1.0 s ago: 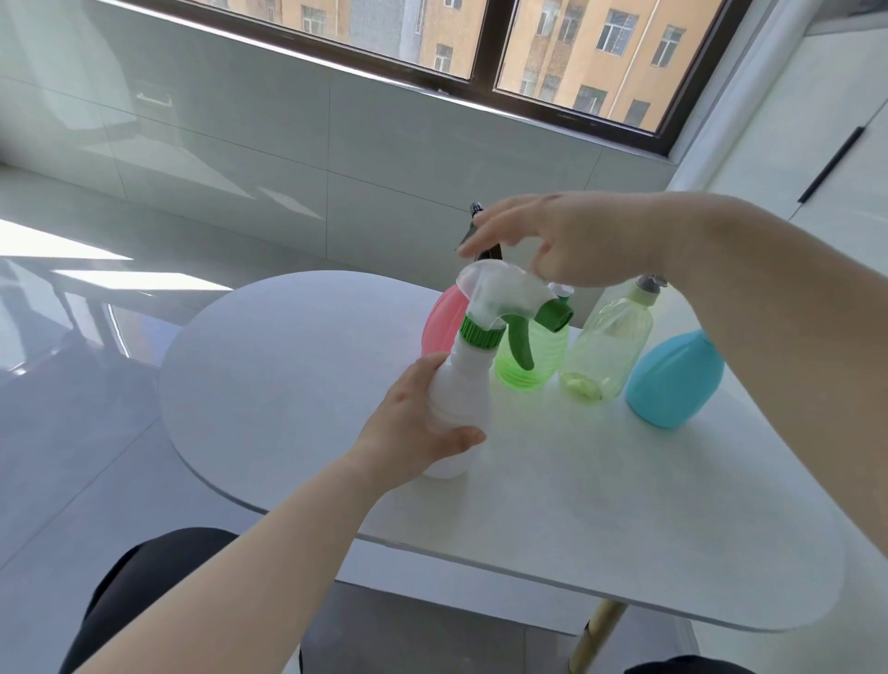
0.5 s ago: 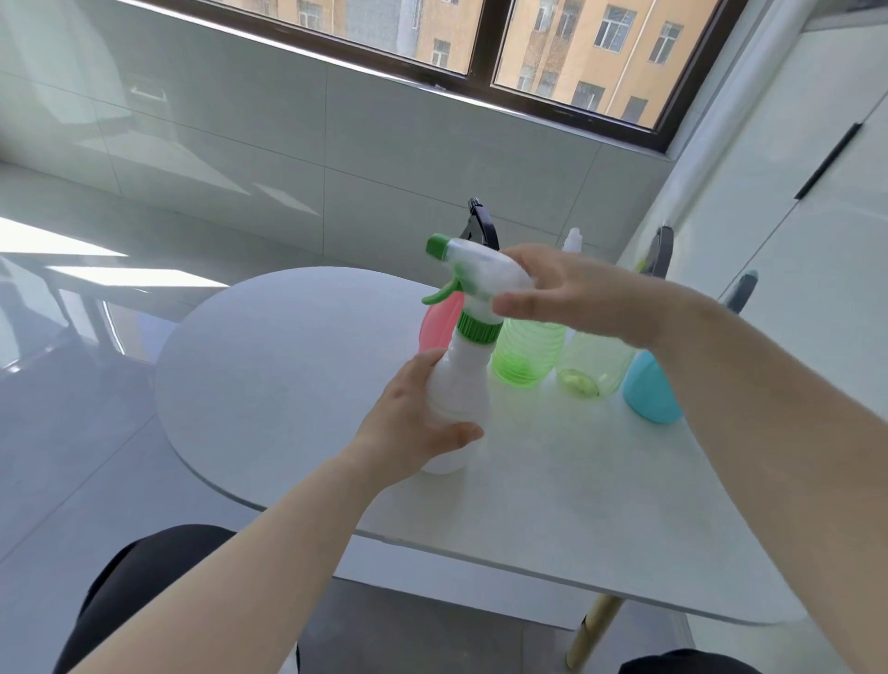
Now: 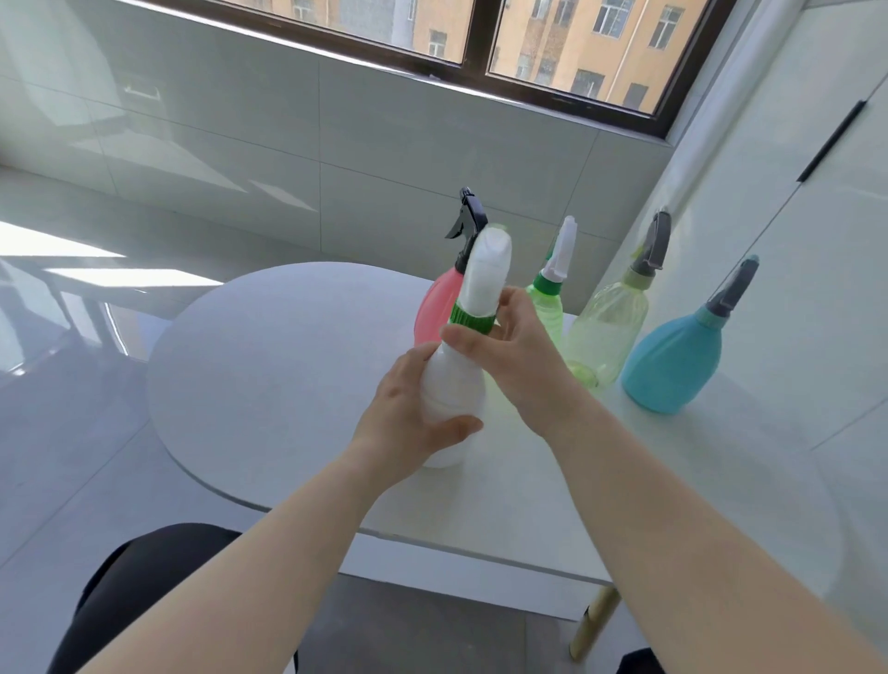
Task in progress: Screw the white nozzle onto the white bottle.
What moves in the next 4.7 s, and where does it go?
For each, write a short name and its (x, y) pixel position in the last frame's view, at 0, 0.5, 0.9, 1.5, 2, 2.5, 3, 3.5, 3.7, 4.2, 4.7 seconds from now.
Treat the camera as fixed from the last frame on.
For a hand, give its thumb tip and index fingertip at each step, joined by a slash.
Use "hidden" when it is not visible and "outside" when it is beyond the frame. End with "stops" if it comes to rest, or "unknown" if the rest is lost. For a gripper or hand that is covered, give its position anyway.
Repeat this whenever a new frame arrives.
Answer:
white plastic bottle: (450, 392) (447, 392) (447, 393) (450, 391) (444, 398) (446, 403) (448, 404) (411, 332) (369, 295) (360, 299) (361, 297)
white spray nozzle with green trigger and collar: (484, 275) (485, 275) (487, 278) (491, 270) (493, 277) (484, 282) (482, 280) (459, 206) (406, 178) (385, 185) (384, 185)
left hand: (478, 416)/(444, 343) (477, 419)/(444, 345) (477, 417)/(442, 342) (461, 440)/(446, 346) (458, 459)/(441, 366) (460, 462)/(439, 373) (463, 458)/(431, 361) (340, 391)/(323, 351) (349, 388)/(330, 354) stops
right hand: (438, 330)/(464, 302) (439, 320)/(464, 295) (445, 327)/(480, 309) (439, 311)/(448, 295) (436, 326)/(444, 321) (429, 335)/(428, 324) (423, 324)/(434, 312) (403, 267)/(414, 258) (358, 228)/(377, 222) (338, 247)/(361, 233) (359, 263)/(385, 237)

